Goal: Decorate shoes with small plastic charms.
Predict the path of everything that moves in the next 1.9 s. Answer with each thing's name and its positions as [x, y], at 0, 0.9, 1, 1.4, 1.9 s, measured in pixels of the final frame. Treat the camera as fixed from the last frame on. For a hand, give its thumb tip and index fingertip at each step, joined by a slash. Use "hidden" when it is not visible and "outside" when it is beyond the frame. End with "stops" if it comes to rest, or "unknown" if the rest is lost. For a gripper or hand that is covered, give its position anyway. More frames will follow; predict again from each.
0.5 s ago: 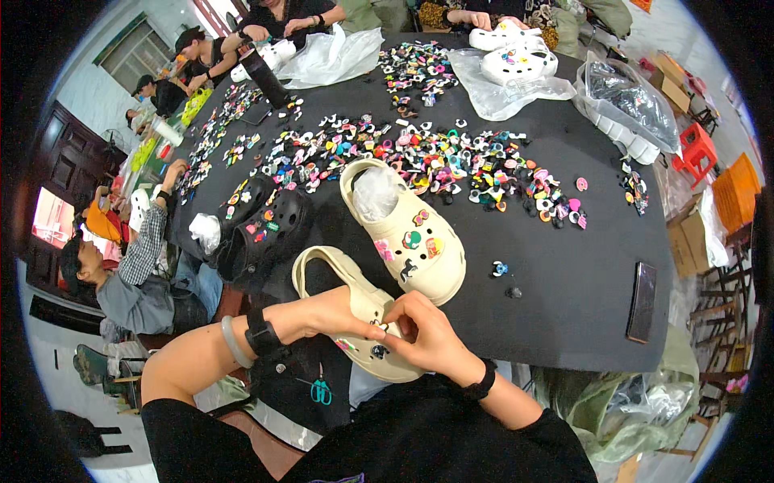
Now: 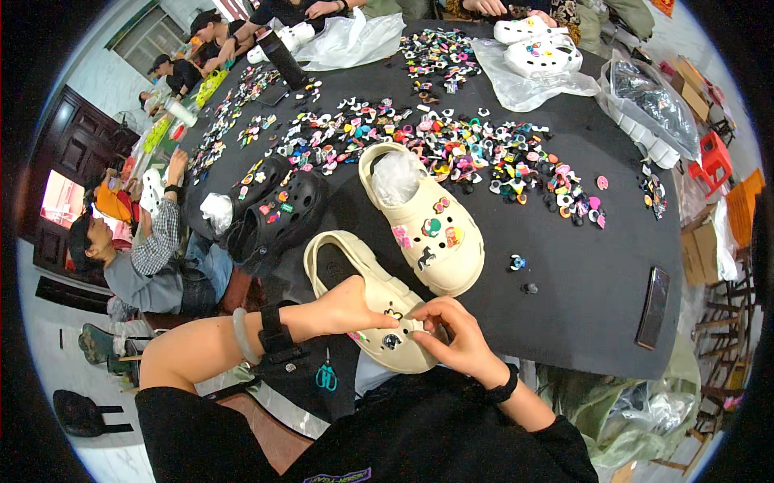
cream clog with a few charms: [370, 302] [376, 291] [374, 288] [363, 287] [346, 264]
left hand: [396, 324]/[398, 307] [388, 227]/[405, 271] [390, 237]/[398, 277] [360, 274]/[350, 274] [349, 252]/[337, 242]
right hand: [416, 337]/[416, 315] [432, 341]/[443, 314] [432, 339]/[442, 312] [458, 315]/[470, 289] [461, 299]/[483, 262]

